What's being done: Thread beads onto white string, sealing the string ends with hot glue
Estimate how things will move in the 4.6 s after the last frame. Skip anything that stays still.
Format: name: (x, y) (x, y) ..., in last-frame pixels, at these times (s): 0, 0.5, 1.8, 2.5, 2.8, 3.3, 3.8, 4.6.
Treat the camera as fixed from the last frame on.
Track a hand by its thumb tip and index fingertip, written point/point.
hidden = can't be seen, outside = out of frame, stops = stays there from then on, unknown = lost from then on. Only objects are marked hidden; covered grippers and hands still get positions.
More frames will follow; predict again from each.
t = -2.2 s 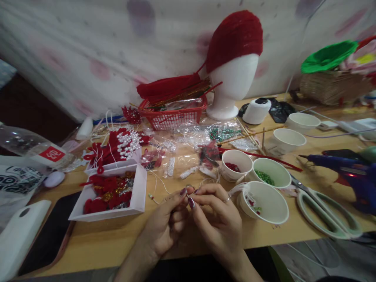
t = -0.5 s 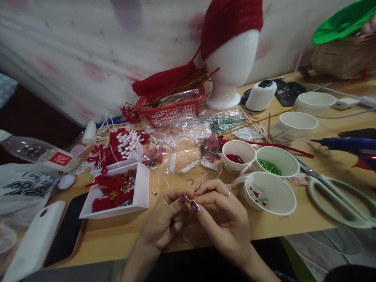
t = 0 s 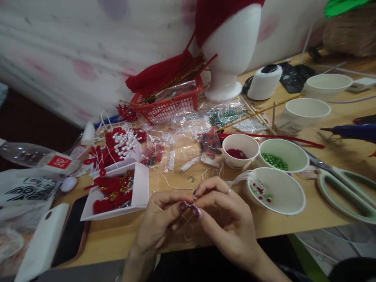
left hand: (189, 203)/(191, 201) (185, 206)/(186, 206) (185, 210)/(188, 206) (183, 209)/(188, 204) (186, 211)/(187, 205) (187, 208)/(188, 200) (185, 203)/(184, 199) (187, 208)/(180, 209)
right hand: (197, 206)/(192, 212) (193, 211)/(188, 216) (192, 211)/(190, 216) (192, 210)/(185, 215) (192, 207)/(178, 207) (191, 207)/(180, 210) (192, 204)/(180, 208) (191, 209)/(176, 211)

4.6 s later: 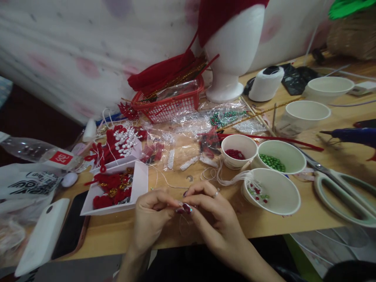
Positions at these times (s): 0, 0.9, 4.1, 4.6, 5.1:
white beading string: (183, 218) (172, 234) (183, 220) (183, 200) (188, 216)
left hand: (184, 206)/(177, 206) (179, 227)/(168, 220) unknown
right hand: (188, 207)/(174, 208) (172, 223)/(172, 225) (181, 230)/(181, 221) (188, 204)/(185, 213) (189, 206)/(190, 208)

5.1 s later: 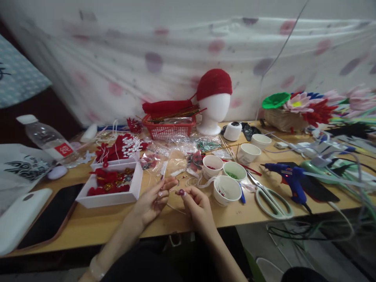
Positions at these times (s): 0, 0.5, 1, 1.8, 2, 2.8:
left hand: (165, 180)/(171, 179) (166, 177)/(158, 191) (176, 185)/(174, 189) (175, 187)/(175, 193) stops
right hand: (180, 188)/(178, 196) (181, 190)/(180, 197) (175, 194)/(173, 198) stops

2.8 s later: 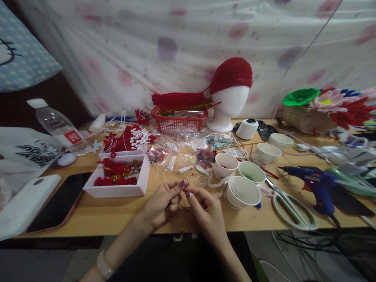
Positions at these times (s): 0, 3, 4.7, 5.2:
white beading string: (184, 197) (172, 178) hidden hidden
left hand: (188, 184)/(187, 189) (143, 149)/(134, 159) (157, 125)/(153, 124) (141, 110)/(137, 112)
right hand: (186, 193)/(181, 191) (193, 189)/(187, 198) unknown

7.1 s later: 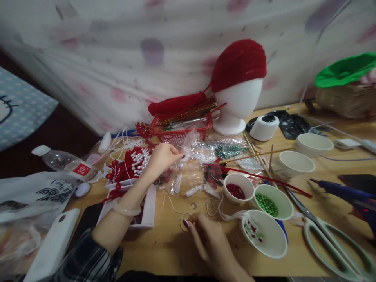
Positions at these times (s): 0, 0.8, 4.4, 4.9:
white beading string: (183, 224) (198, 230) (183, 228) (189, 224)
small clear plastic bag: (189, 146) (200, 161) stops
left hand: (182, 157)/(180, 157) (191, 206)/(194, 195) (171, 212)/(181, 220) (184, 218)/(185, 219)
right hand: (189, 222)/(187, 231) (211, 236)/(205, 238) (191, 236)/(185, 227) (194, 239)/(185, 236)

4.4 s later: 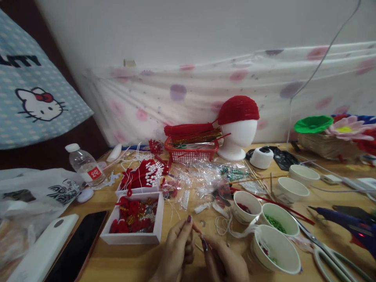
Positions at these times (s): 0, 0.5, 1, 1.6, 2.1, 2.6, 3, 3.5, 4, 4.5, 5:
white beading string: (197, 237) (203, 233) (203, 238) (202, 236) (202, 237) (203, 239) (202, 245) (202, 249) (198, 248) (194, 246) (198, 261)
left hand: (190, 216)/(193, 232) (200, 225)/(197, 232) (203, 228)/(204, 239) (203, 228)/(202, 239) (203, 230)/(204, 238) (204, 235)/(205, 238) (204, 239)/(204, 243) (200, 247)/(202, 246) (198, 248)/(200, 245) (194, 244)/(191, 243) (198, 260)/(197, 264)
right hand: (207, 246)/(197, 240) (209, 249)/(201, 245) (209, 249)/(203, 244) (209, 247)/(203, 246) (209, 245)/(204, 250) (210, 249)/(204, 254) (211, 256)/(204, 259) (211, 256)/(204, 259) (210, 252)/(198, 252) (205, 254)/(195, 249) (208, 260)/(196, 255)

